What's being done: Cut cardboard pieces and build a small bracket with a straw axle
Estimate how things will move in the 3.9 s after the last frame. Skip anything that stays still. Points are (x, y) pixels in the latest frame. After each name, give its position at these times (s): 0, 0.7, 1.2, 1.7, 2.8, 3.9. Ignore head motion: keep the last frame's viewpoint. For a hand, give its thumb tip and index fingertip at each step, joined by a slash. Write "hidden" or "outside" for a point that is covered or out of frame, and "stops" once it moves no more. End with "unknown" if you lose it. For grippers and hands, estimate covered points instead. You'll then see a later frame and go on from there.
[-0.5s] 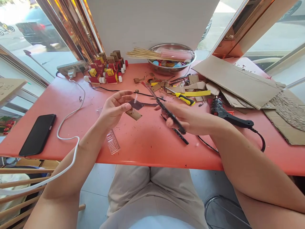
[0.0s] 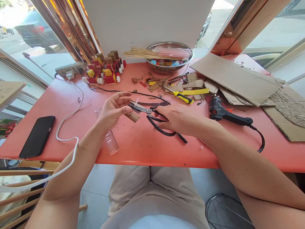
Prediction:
small cardboard bracket: (134, 113) (130, 105) (126, 92) (134, 97) (145, 109) (145, 115)
pale pink straw axle: (135, 106) (129, 105) (133, 94) (138, 95) (146, 108) (145, 113)
black-handled scissors: (153, 116) (166, 103) (153, 109) (151, 106) (184, 109) (184, 109)
left hand: (135, 107)/(131, 96) (127, 97)/(126, 92) (124, 91)/(125, 95) (132, 97)/(134, 101) (147, 116)/(137, 106) (145, 116)/(143, 113)
right hand: (155, 122)/(158, 121) (155, 110)/(162, 109) (150, 119)/(152, 113) (143, 115)/(153, 107) (153, 112)/(149, 101) (149, 117)/(141, 113)

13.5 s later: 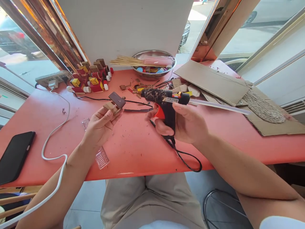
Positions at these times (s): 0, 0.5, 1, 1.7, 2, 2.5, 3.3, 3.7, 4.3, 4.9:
small cardboard bracket: (115, 102) (113, 102) (116, 105) (118, 109) (119, 109) (118, 109) (119, 110) (118, 109) (118, 108) (120, 110)
black hot glue gun: (166, 101) (168, 95) (171, 104) (164, 118) stops
left hand: (113, 110)/(112, 106) (112, 110)/(111, 105) (113, 113)/(115, 107) (119, 117)/(116, 117) (118, 117)/(114, 118) (119, 117)/(115, 118) (118, 117)/(115, 112) (120, 117)/(113, 120) (116, 116)/(115, 113) (114, 117)/(116, 116)
right hand: (165, 105)/(156, 113) (164, 119)/(155, 101) (154, 113)/(157, 124) (146, 125)/(152, 126) (145, 124)/(154, 127) (144, 125)/(155, 127) (146, 124)/(154, 126) (144, 125)/(155, 127) (145, 124)/(156, 127) (154, 124)/(156, 133)

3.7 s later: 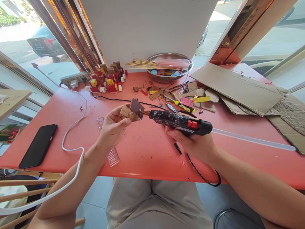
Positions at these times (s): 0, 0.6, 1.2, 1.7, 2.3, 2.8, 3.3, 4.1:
small cardboard bracket: (133, 110) (133, 109) (135, 111) (136, 115) (134, 112) (136, 112) (134, 108) (137, 116)
black hot glue gun: (180, 122) (180, 121) (182, 121) (182, 123) (181, 123) (181, 119) (186, 108) (168, 128)
left hand: (135, 118)/(127, 120) (132, 117)/(129, 114) (129, 117)/(130, 116) (128, 116)/(133, 120) (129, 112)/(133, 116) (127, 114)/(130, 115) (127, 112)/(128, 107) (144, 120)/(137, 112)
right hand: (159, 128)/(169, 131) (160, 126)/(169, 131) (171, 128)/(169, 137) (171, 131)/(169, 136) (167, 131)/(169, 134) (162, 125)/(168, 133) (172, 108)/(171, 122) (156, 132)/(167, 135)

